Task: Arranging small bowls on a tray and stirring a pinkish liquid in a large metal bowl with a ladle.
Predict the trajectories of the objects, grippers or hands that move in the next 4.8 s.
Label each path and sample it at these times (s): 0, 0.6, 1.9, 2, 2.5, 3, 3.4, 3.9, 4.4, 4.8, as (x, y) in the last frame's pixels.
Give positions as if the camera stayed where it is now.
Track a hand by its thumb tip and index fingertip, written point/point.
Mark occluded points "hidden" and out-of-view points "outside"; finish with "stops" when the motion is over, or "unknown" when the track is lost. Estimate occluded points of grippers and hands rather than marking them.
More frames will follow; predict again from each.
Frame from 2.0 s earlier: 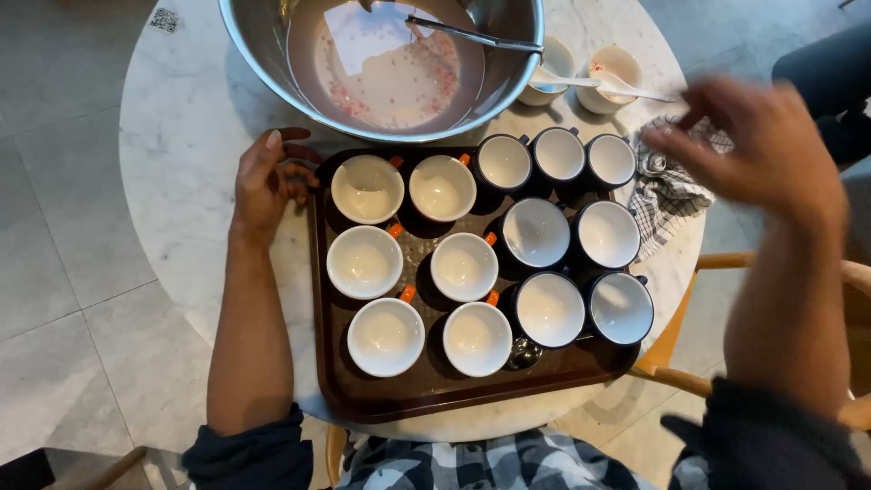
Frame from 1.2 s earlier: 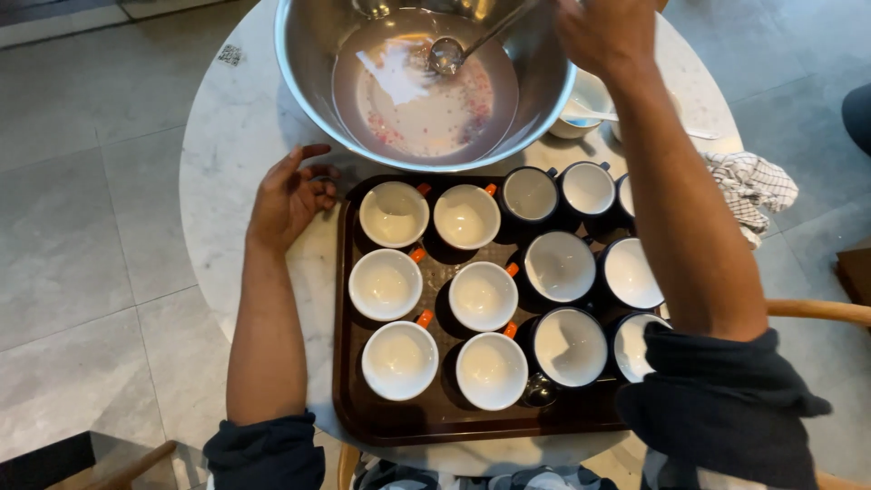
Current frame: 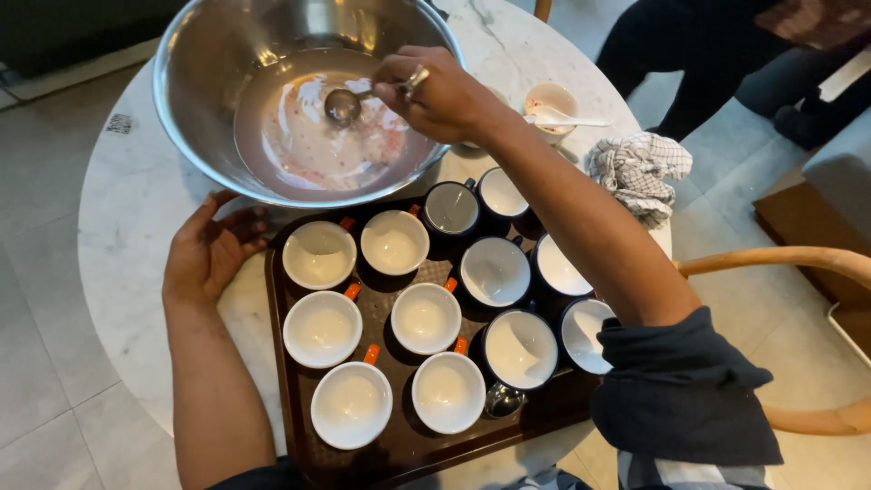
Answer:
long-handled metal ladle: (370, 94) (383, 103) (412, 116) (400, 103) (306, 100) (352, 165) (387, 105) (313, 101) (373, 144) (376, 90)
right hand: (380, 82)/(379, 92) (419, 87)/(408, 89) (447, 118)/(430, 109) (431, 106)/(419, 97) (332, 114)/(322, 102) (408, 170)/(389, 164) (424, 111)/(410, 104) (342, 124)/(328, 110) (427, 153)/(402, 142) (401, 110)/(390, 96)

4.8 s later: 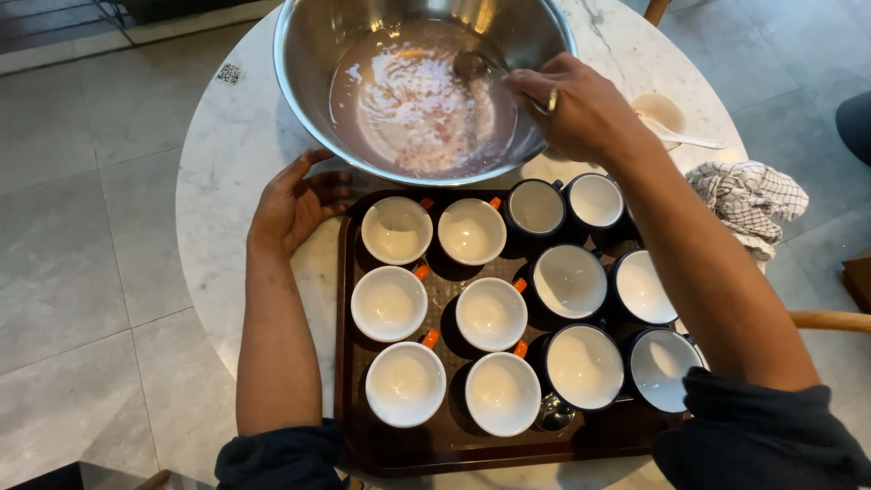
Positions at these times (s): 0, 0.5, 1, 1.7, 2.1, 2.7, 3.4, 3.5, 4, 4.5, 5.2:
long-handled metal ladle: (501, 73) (473, 124) (513, 96) (462, 127) (506, 124) (437, 99) (508, 95) (495, 83) (467, 139) (463, 87) (494, 146)
right hand: (516, 99)/(503, 84) (505, 157)/(479, 136) (543, 131)/(521, 103) (498, 164)/(476, 133) (546, 142)/(519, 125) (467, 131)/(444, 106) (541, 118)/(516, 100) (523, 108)/(501, 91) (509, 173)/(486, 151) (494, 112)/(477, 93) (534, 191)/(511, 175)

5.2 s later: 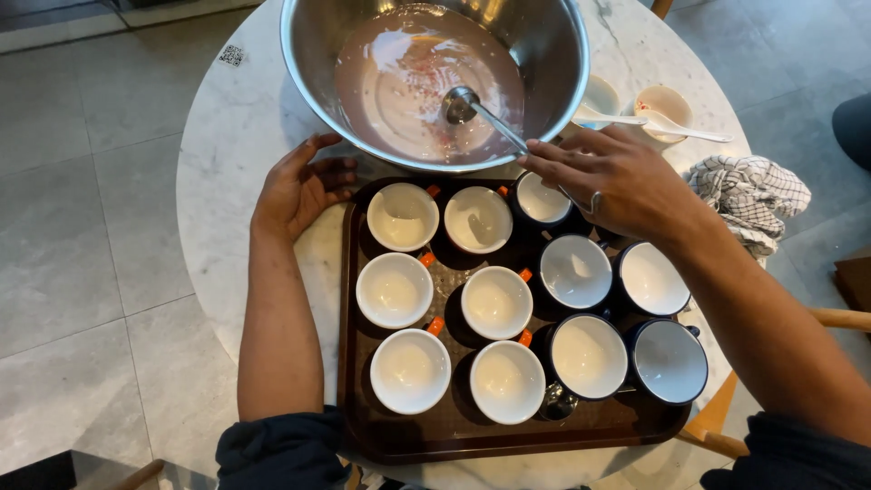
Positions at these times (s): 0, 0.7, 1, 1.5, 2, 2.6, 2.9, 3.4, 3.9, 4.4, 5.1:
long-handled metal ladle: (505, 131) (505, 75) (506, 59) (487, 66) (492, 108) (503, 99) (477, 113) (454, 119) (449, 105) (450, 99) (513, 109)
right hand: (544, 177)/(521, 160) (549, 155)/(528, 138) (537, 125)/(528, 104) (510, 95)/(500, 72) (527, 98)/(515, 102) (556, 71)/(531, 76) (505, 140)/(495, 128) (491, 184)/(475, 169) (495, 143)/(467, 138) (497, 141)/(461, 119) (560, 66)/(538, 81)

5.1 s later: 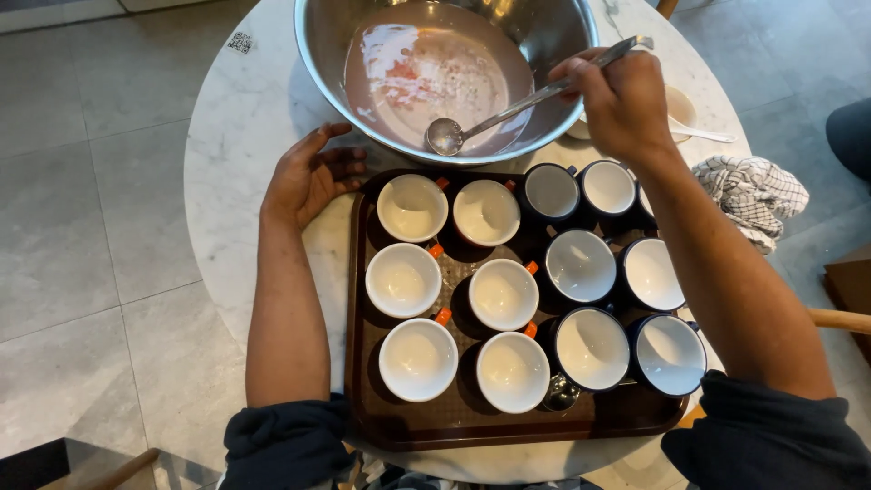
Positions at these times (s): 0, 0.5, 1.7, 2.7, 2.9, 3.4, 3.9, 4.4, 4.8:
long-handled metal ladle: (525, 103) (553, 85) (510, 83) (491, 57) (507, 59) (563, 89) (564, 94) (574, 82) (556, 92)
right hand: (575, 62)/(551, 77) (621, 50)/(590, 58) (549, 146)/(527, 137) (510, 90)/(503, 87) (525, 94)/(516, 84) (589, 66)/(574, 73) (630, 48)/(597, 72) (635, 46)/(606, 61) (583, 146)/(574, 129)

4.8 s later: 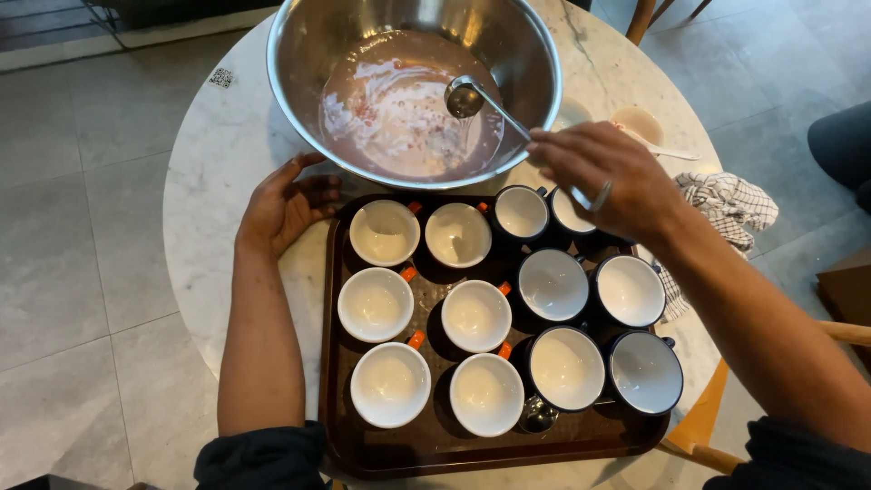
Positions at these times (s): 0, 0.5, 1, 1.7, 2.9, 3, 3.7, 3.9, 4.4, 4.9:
long-handled metal ladle: (509, 120) (502, 136) (482, 137) (467, 113) (520, 142) (522, 139) (539, 105) (532, 115) (505, 139) (476, 124)
right hand: (538, 170)/(528, 154) (530, 221)/(522, 199) (510, 189)/(498, 172) (480, 148)/(474, 136) (578, 97)/(548, 120) (584, 92)/(553, 116) (603, 92)/(574, 91) (583, 129)/(559, 113) (523, 211)/(515, 190) (511, 201)/(498, 185)

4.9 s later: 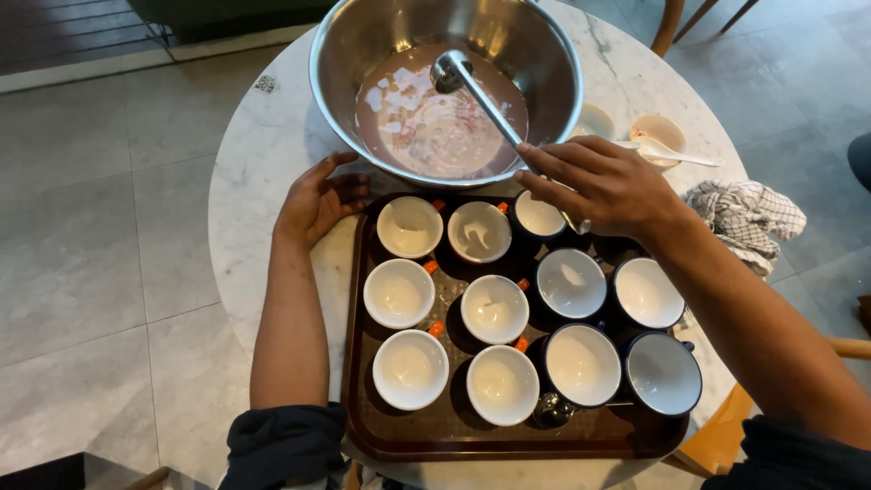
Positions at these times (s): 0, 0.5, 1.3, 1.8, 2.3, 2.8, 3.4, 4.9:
long-handled metal ladle: (499, 120) (439, 136) (502, 107) (532, 132) (554, 132) (561, 125) (544, 121) (451, 152)
right hand: (530, 193)/(519, 177) (459, 173)/(456, 159) (530, 140)/(508, 116) (557, 131)/(546, 122) (609, 91)/(588, 115) (628, 86)/(603, 106) (588, 129)/(575, 119) (483, 185)/(463, 176)

